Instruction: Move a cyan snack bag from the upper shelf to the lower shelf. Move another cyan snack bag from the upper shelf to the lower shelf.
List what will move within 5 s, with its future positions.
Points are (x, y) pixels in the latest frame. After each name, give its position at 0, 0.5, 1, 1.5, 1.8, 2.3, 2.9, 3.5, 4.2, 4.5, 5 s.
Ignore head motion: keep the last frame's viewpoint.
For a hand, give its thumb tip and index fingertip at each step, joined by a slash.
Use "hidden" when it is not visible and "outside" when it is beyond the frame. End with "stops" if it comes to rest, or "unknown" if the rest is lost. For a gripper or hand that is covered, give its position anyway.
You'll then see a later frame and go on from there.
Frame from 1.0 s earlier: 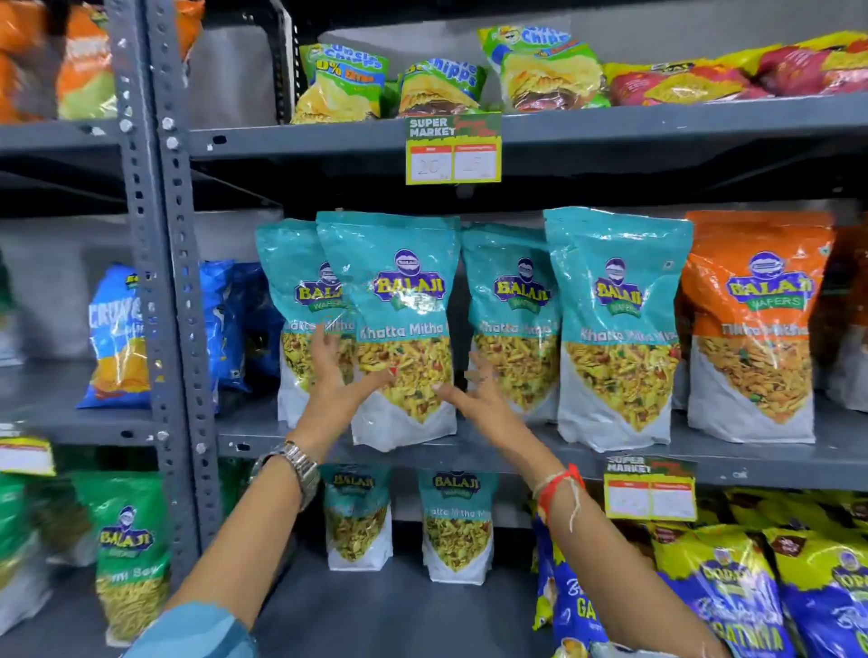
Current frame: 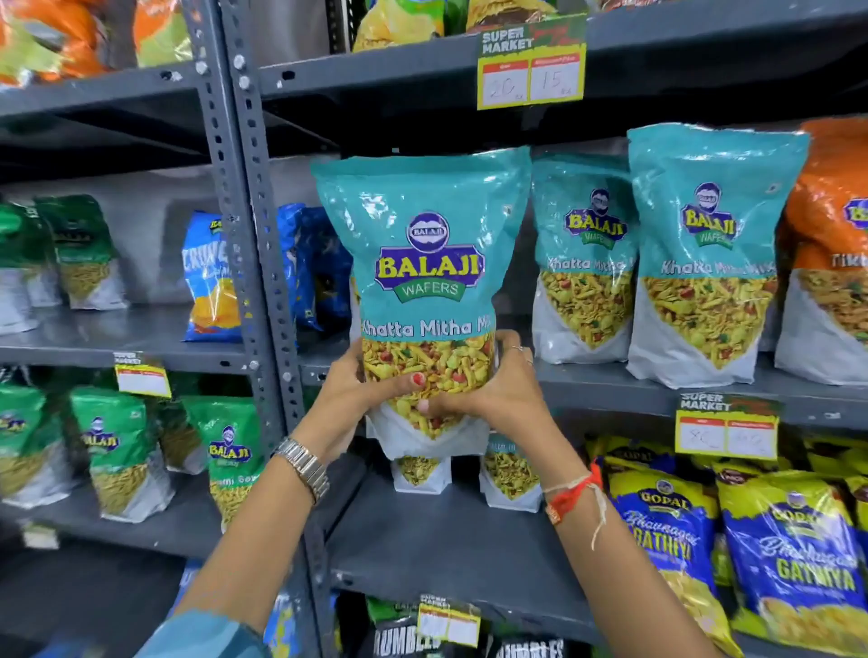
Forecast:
cyan Balaji snack bag: (426, 298) (407, 436) (393, 472) (391, 470) (399, 460) stops
cyan Balaji snack bag: (705, 254) (705, 254) (705, 254) (705, 254) (705, 254) (705, 254) (757, 239) (611, 312) (515, 484) (521, 484) (514, 471)
left hand: (420, 389)/(406, 340) (405, 507)/(391, 456) (381, 524)/(370, 488) (377, 481)/(359, 469) (481, 413)/(468, 400) (695, 312)/(636, 286) (712, 290)/(630, 268) (601, 405)/(525, 352) (500, 538)/(470, 484) (503, 534)/(482, 488) (404, 401)/(417, 389)
right hand: (418, 404)/(477, 340) (395, 515)/(449, 458) (378, 529)/(420, 491) (410, 525)/(437, 475) (526, 459)/(538, 428) (720, 324)/(777, 297) (726, 310)/(745, 288) (576, 432)/(598, 381) (494, 552)/(535, 522) (499, 548)/(547, 523) (483, 432)/(493, 410)

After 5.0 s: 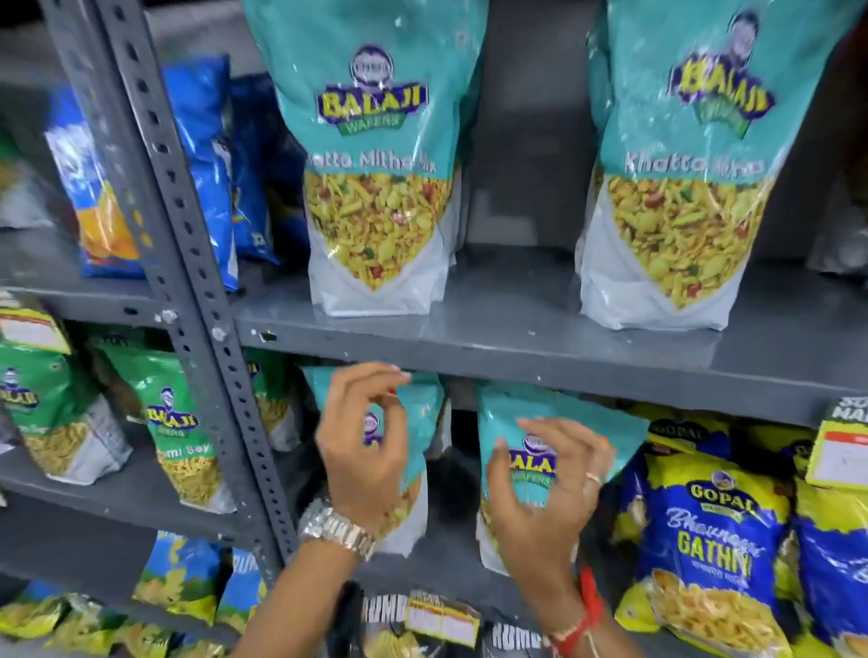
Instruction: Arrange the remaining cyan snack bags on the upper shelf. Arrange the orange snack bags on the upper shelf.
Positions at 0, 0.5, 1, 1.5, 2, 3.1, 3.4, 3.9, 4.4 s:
cyan Balaji snack bag: (692, 163) (692, 163) (692, 163) (692, 163) (666, 168) (677, 166) (677, 166) (677, 166) hidden
left hand: (381, 385)/(402, 370) (334, 194)/(314, 214) (320, 200)/(356, 209) (440, 187)/(419, 171) (634, 174)/(629, 192) outside outside outside outside
right hand: (502, 440)/(520, 411) (375, 274)/(441, 217) (357, 269)/(427, 225) (705, 208)/(756, 171) (666, 250)/(734, 234) outside outside outside outside

